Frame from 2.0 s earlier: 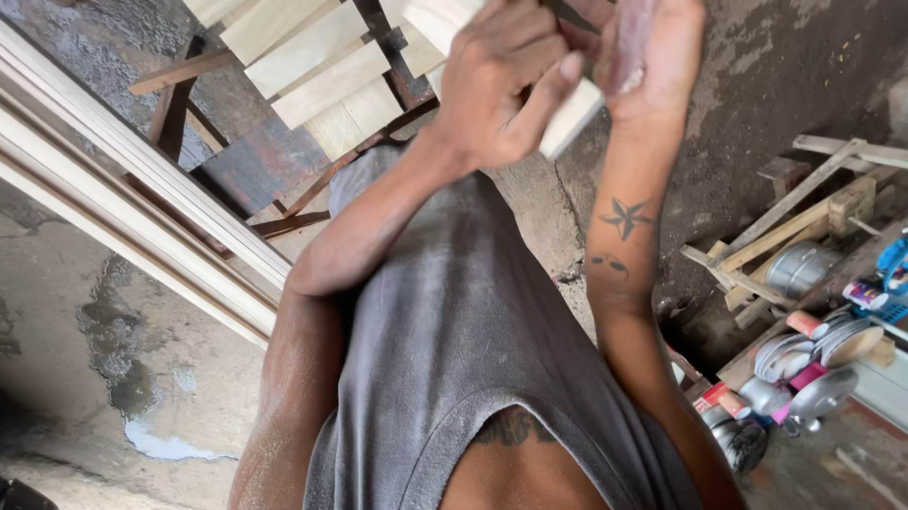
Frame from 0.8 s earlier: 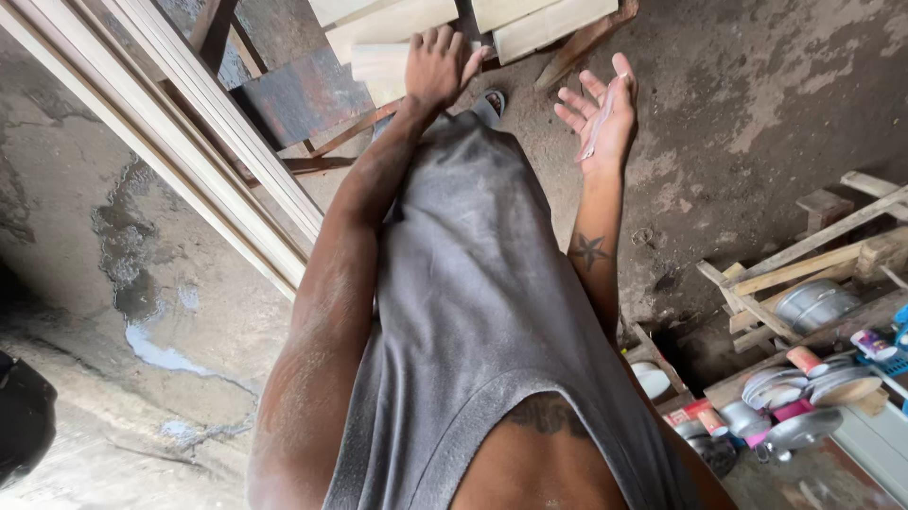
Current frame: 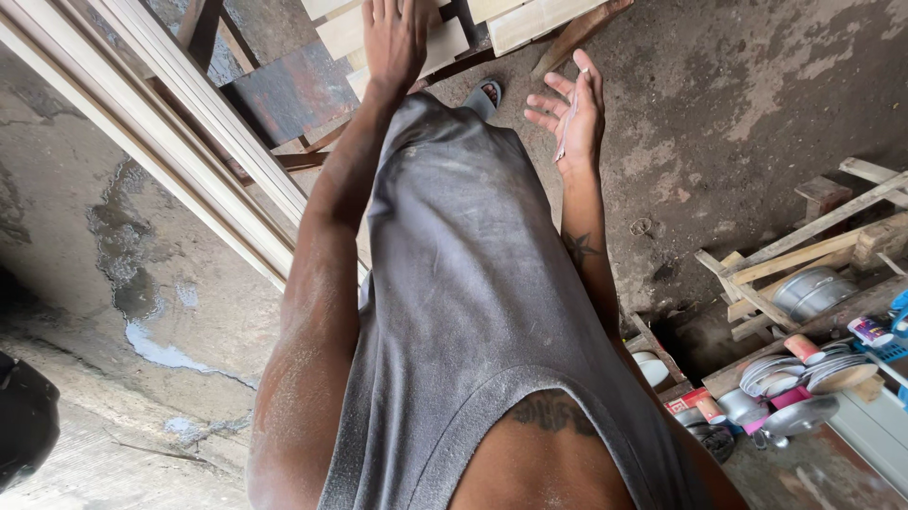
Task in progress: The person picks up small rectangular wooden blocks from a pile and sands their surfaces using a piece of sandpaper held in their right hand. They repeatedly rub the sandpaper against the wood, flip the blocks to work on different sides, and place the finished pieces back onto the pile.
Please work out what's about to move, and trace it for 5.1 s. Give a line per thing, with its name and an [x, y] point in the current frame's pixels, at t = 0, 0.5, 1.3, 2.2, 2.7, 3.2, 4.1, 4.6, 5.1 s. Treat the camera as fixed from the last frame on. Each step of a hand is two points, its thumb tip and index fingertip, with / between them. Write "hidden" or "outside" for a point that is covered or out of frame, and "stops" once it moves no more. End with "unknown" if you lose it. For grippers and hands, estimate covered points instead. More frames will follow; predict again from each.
folded reddish sandpaper: [567, 120] [564, 116] hidden [577, 112] [602, 80] [605, 76] [607, 87] [609, 94] [608, 80]
small pale wooden block: [355, 27] [363, 31] hidden hidden [521, 109] [461, 101] [649, 121] [665, 123] [779, 189]
right hand: [588, 74]/[578, 52] [587, 67]/[576, 42] [512, 42]/outside [636, 30]/[608, 11] [679, 21]/outside [680, 38]/outside unknown

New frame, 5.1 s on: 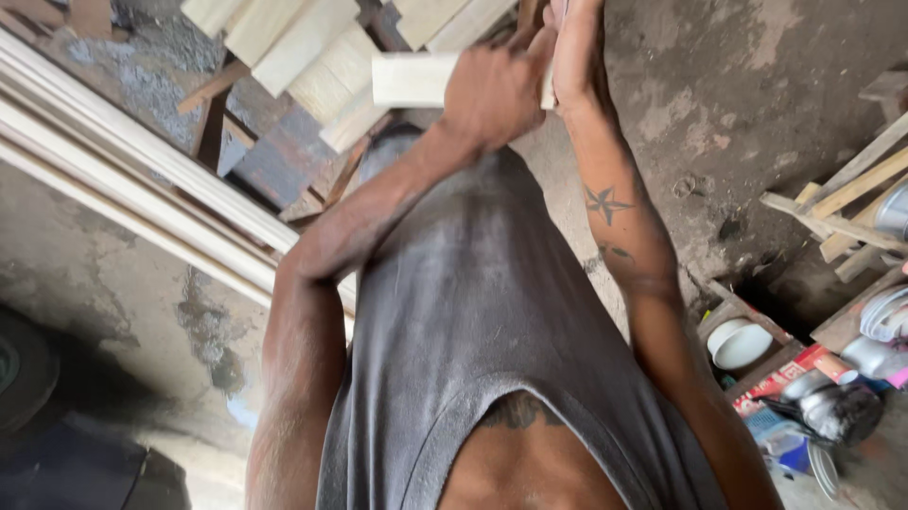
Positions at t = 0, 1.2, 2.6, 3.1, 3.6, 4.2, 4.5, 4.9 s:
folded reddish sandpaper: [555, 50] [645, 33] [583, 135] [592, 84] [601, 27] [710, 106] [649, 155] [525, 133]
small pale wooden block: [460, 81] [515, 132] [487, 69] [476, 70] [499, 100] [528, 147] [499, 107] [506, 84]
left hand: [537, 76]/[539, 44] [575, 182]/[555, 160] [594, 67]/[591, 29] [566, 76]/[566, 40] [554, 133]/[555, 91] [587, 210]/[569, 187] [560, 133]/[542, 119] [569, 95]/[520, 61]
right hand: outside outside [650, 9]/[617, 1] unknown

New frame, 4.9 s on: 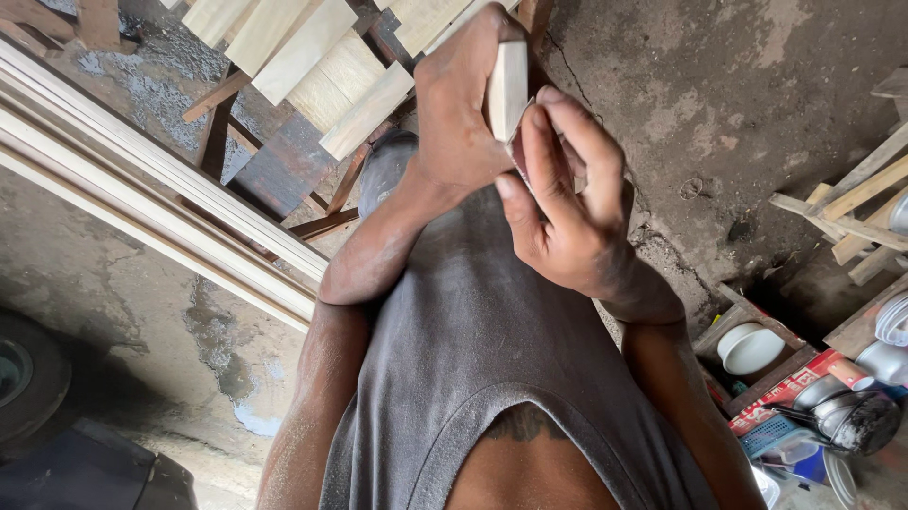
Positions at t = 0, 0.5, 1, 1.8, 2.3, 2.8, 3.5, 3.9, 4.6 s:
folded reddish sandpaper: [519, 142] [508, 94] [499, 128] [476, 134] [499, 76] [484, 79] [478, 125] [500, 100] [588, 181]
small pale wooden block: [499, 92] [451, 87] [461, 83] [465, 75] [434, 55] [438, 54] [468, 72] [468, 61] [448, 117]
left hand: [564, 101]/[513, 69] [546, 51]/[511, 60] [543, 76]/[505, 66] [517, 91]/[500, 79] [552, 89]/[519, 57] [529, 65]/[498, 54] [514, 78]/[487, 68] [535, 72]/[492, 59] [492, 95]/[466, 90]
right hand: [502, 173]/[530, 113] [513, 147]/[522, 83] [499, 170]/[519, 104] [489, 175]/[497, 115] [500, 155]/[513, 85] [484, 150]/[499, 85] [492, 162]/[513, 106] [511, 166]/[533, 109] [589, 225]/[602, 160]

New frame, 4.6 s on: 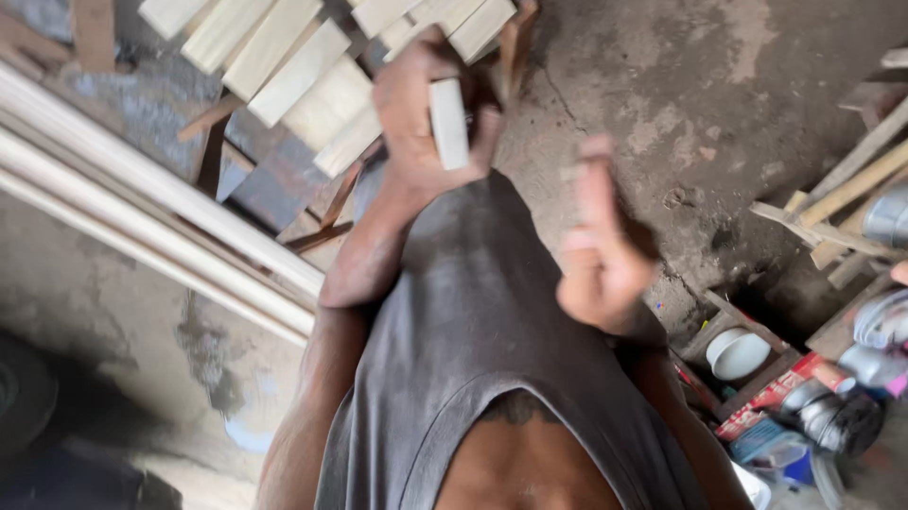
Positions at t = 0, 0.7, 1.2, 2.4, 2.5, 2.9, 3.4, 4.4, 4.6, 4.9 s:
folded reddish sandpaper: [575, 177] [548, 135] [549, 130] [485, 103] [501, 120] [529, 119] [460, 151] [459, 154] [457, 146] [472, 160]
small pale wooden block: [443, 116] [387, 93] [370, 87] [445, 103] [455, 106] [486, 126] [452, 131] [458, 137] [461, 127] [467, 144]
right hand: [576, 219]/[587, 157] [556, 146]/[557, 112] [550, 143]/[550, 112] [446, 153]/[470, 50] [455, 165]/[489, 57] [481, 178]/[517, 72] [473, 197]/[461, 175] [485, 179]/[465, 159] [489, 174]/[462, 162] [500, 174]/[475, 161]

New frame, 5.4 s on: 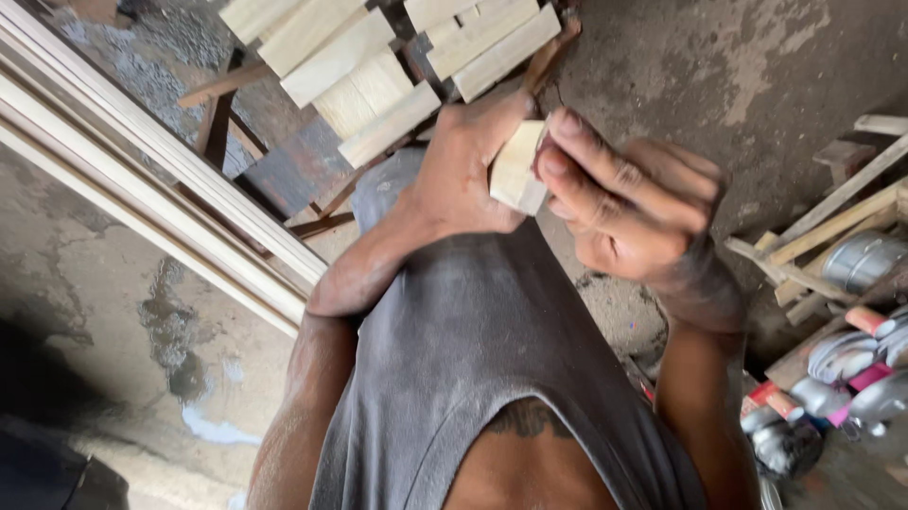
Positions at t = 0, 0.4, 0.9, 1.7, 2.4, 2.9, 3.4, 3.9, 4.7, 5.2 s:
folded reddish sandpaper: [542, 152] [543, 166] [551, 163] [514, 224] [545, 206] [558, 176] [552, 174] [509, 224] [544, 161] [528, 186]
small pale wooden block: [519, 166] [521, 173] [527, 176] [538, 178] [536, 192] [534, 199] [530, 184] [529, 180] [517, 183] [520, 164]
left hand: [558, 168]/[533, 140] [563, 173]/[536, 141] [563, 196]/[524, 163] [565, 193]/[529, 162] [570, 203]/[535, 170] [567, 212]/[543, 178] [566, 198]/[529, 171] [552, 199]/[520, 168] [555, 210]/[534, 170] [560, 201]/[534, 161]
right hand: [548, 196]/[539, 179] [561, 192]/[537, 184] [560, 225]/[543, 208] [546, 243]/[534, 232] [569, 216]/[548, 208] [573, 226]/[559, 216] [567, 234]/[544, 224] [548, 236]/[536, 230] [560, 222]/[535, 217] [557, 224]/[528, 221]

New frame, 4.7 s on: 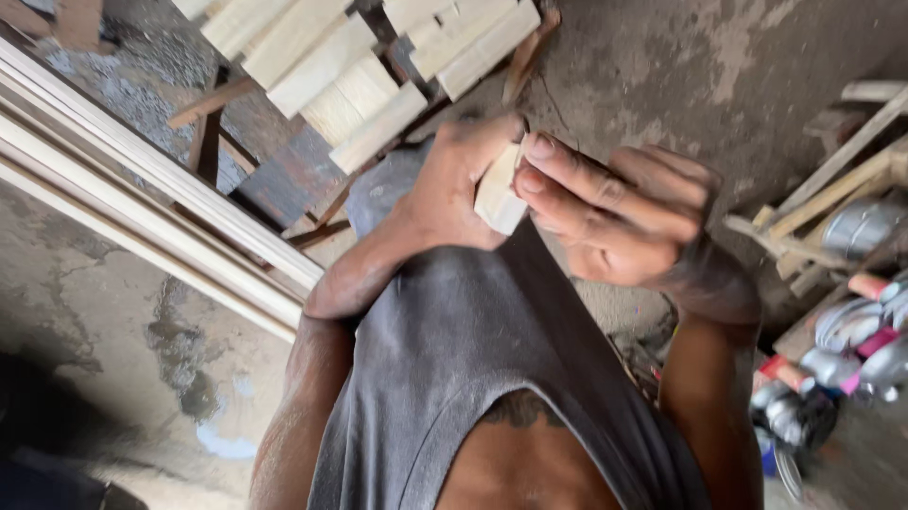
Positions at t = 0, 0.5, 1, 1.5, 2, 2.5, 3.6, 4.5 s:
folded reddish sandpaper: [524, 166] [510, 190] [479, 236] [510, 225] [528, 179] [521, 179] [526, 136] [643, 29]
small pale wooden block: [501, 188] [502, 171] [509, 178] [513, 196] [505, 197] [499, 195] [500, 181] [489, 237]
left hand: [538, 212]/[516, 176] [542, 204]/[515, 167] [540, 200]/[516, 169] [548, 209]/[520, 178] [539, 210]/[511, 179] [537, 206]/[505, 176] [522, 194]/[500, 165] [543, 264]/[519, 224]
right hand: [543, 223]/[519, 219] [541, 225]/[512, 223] [535, 232]/[504, 229] [540, 236]/[519, 224] [537, 227]/[522, 216] [539, 237]/[512, 233] [553, 193]/[521, 185] [637, 50]/[646, 8]

